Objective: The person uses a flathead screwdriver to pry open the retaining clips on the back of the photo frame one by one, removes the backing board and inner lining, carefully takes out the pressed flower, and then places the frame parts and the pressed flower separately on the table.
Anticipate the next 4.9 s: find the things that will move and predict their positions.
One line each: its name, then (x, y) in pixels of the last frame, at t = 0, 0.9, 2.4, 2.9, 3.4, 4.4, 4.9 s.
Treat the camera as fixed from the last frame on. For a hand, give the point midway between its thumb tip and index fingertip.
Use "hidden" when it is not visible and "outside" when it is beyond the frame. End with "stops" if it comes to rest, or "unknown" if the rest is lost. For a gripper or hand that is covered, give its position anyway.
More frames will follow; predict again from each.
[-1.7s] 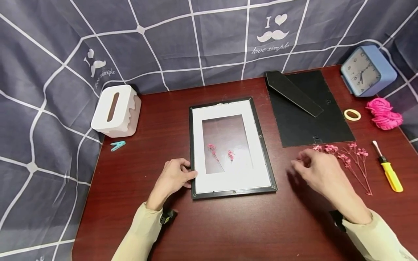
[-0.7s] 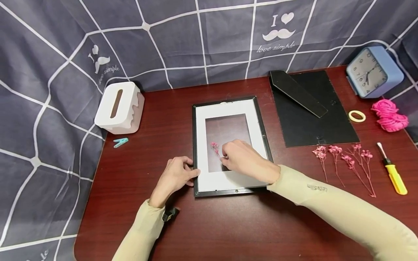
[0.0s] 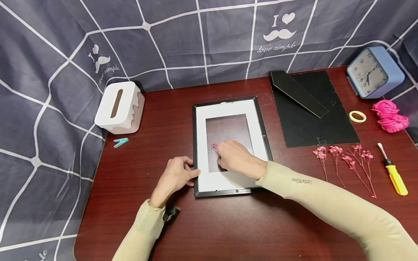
slender pink dried flower sprig: (216, 148) (212, 149) (291, 146) (307, 153) stops
right hand: (227, 159) (224, 161) (297, 166) (312, 171) (313, 171) (255, 162) (246, 162)

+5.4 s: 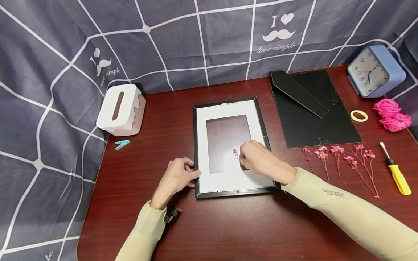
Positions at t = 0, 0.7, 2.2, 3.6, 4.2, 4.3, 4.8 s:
short pink dried flower sprig: (236, 153) (239, 151) (298, 156) stops
left hand: (200, 170) (200, 170) (200, 170) (200, 170) (199, 170) (201, 170) (210, 177)
right hand: (250, 161) (246, 160) (303, 166) (289, 170) (277, 179) stops

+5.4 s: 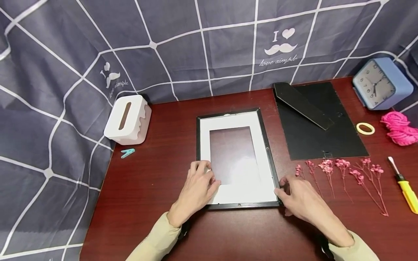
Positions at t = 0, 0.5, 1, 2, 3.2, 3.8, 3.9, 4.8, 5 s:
white paper photo mat: (234, 157) (235, 154) (234, 154) (180, 133) (171, 137) stops
left hand: (217, 185) (208, 168) (211, 193) (149, 171) (143, 166) (143, 168) (143, 168) (143, 172) (142, 173)

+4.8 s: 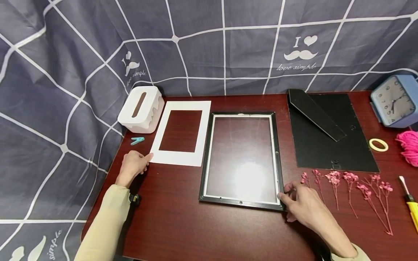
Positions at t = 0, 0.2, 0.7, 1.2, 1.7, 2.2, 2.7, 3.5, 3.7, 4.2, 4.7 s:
clear plastic sheet: (242, 157) (242, 157) (242, 157) (242, 157) (242, 158) (246, 168) (247, 170) (273, 157) (287, 134) (262, 106) (252, 120)
black photo frame: (242, 159) (242, 159) (242, 159) (242, 159) (242, 159) (246, 170) (248, 171) (246, 180) (244, 191) (237, 201) (240, 202)
left hand: (152, 161) (152, 162) (153, 158) (196, 182) (206, 186) (219, 188) (220, 190) (220, 200) (216, 212) (195, 227) (196, 232)
right hand: (283, 194) (283, 194) (283, 191) (280, 192) (282, 192) (289, 201) (288, 209) (330, 193) (341, 166) (310, 100) (287, 95)

